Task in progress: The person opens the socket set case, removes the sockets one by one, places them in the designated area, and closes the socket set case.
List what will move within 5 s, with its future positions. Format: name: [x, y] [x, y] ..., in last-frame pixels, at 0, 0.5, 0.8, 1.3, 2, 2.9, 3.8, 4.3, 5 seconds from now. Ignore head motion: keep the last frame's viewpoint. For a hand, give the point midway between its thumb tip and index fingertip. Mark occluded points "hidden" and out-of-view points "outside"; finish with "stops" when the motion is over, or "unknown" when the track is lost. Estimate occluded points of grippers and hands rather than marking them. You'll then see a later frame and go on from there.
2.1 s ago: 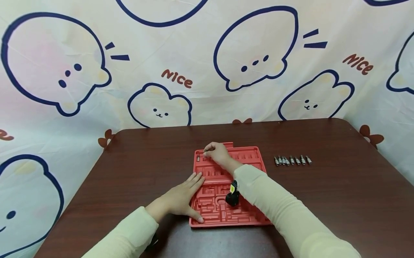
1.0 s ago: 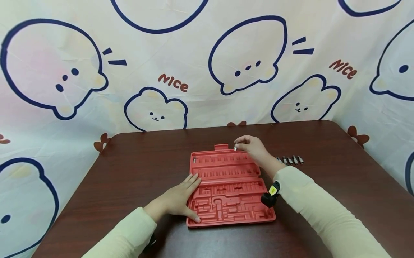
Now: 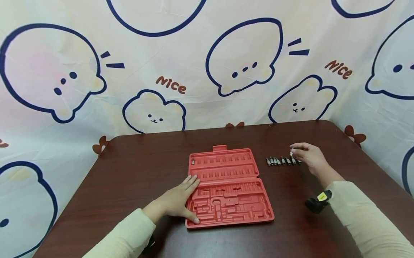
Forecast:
small silver bit socket: [292, 153] [304, 159] stops
right hand: [286, 148] [299, 153] [299, 154] [299, 155] [300, 153] [264, 144] [204, 154] [192, 158] [189, 160]

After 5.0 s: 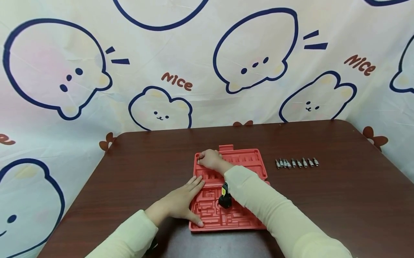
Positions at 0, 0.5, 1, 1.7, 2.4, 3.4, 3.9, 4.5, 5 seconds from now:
small silver bit socket: [199, 161] [198, 161] [198, 161] [206, 159] [252, 155] [323, 160] stops
right hand: [194, 159] [194, 157] [193, 156] [201, 154] [246, 151] [318, 153] [318, 157] [318, 156] [308, 145]

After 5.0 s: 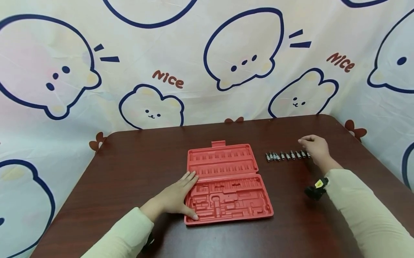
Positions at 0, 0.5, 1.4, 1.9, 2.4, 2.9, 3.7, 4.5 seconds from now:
red plastic socket set case: [226, 181] [226, 181] [226, 179] [224, 175] [225, 178] [227, 188] [226, 191] hidden
right hand: [295, 139] [255, 138] [242, 145] [244, 138] [251, 150] [250, 170] [245, 193] unknown

